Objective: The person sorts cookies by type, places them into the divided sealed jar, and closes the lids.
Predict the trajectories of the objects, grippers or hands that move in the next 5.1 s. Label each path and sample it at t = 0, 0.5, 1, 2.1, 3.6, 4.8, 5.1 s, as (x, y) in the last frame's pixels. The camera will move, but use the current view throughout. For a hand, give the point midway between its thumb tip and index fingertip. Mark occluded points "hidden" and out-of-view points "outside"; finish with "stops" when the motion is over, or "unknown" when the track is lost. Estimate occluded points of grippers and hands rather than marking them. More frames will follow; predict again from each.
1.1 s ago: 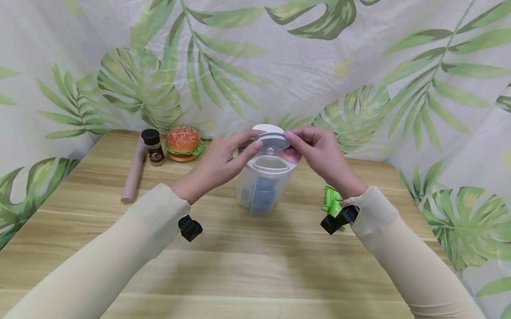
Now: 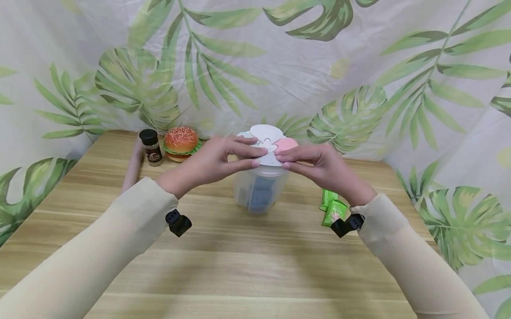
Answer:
left hand: (252, 159) (251, 162) (251, 163) (218, 161) (230, 142) (232, 129) (253, 161)
right hand: (272, 165) (271, 170) (271, 172) (294, 143) (288, 184) (282, 193) (284, 174)

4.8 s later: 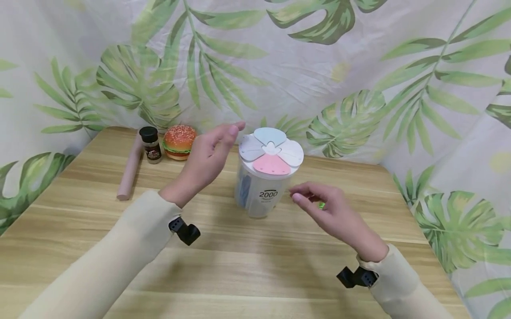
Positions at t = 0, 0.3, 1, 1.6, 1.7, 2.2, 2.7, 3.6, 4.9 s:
left hand: (233, 128) (253, 161) (251, 167) (250, 168) (250, 167) (254, 166) (257, 158) stops
right hand: (281, 193) (283, 175) (275, 173) (276, 171) (276, 171) (277, 165) (278, 155) (292, 158) (322, 204)

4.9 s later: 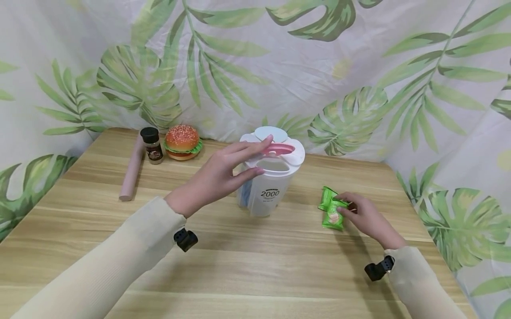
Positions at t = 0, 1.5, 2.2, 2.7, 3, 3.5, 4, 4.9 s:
green cookie packet: (335, 215) (278, 156) (276, 160) (267, 165) (261, 204) stops
right hand: (325, 203) (281, 155) (275, 163) (264, 170) (263, 172) (300, 160) (321, 181) (319, 197)

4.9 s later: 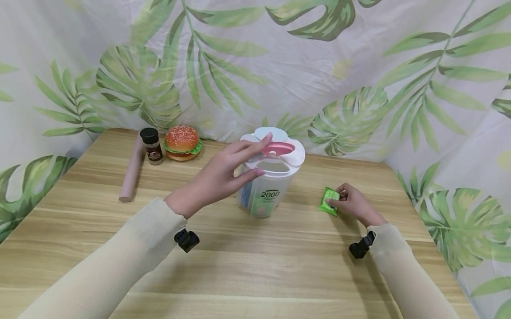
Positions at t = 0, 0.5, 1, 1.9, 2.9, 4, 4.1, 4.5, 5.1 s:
green cookie packet: (330, 201) (331, 199) (330, 176) (286, 152) (267, 192) hidden hidden hidden hidden
right hand: (320, 197) (320, 192) (322, 170) (288, 153) (269, 174) (277, 147) (277, 148) (278, 156) (274, 170)

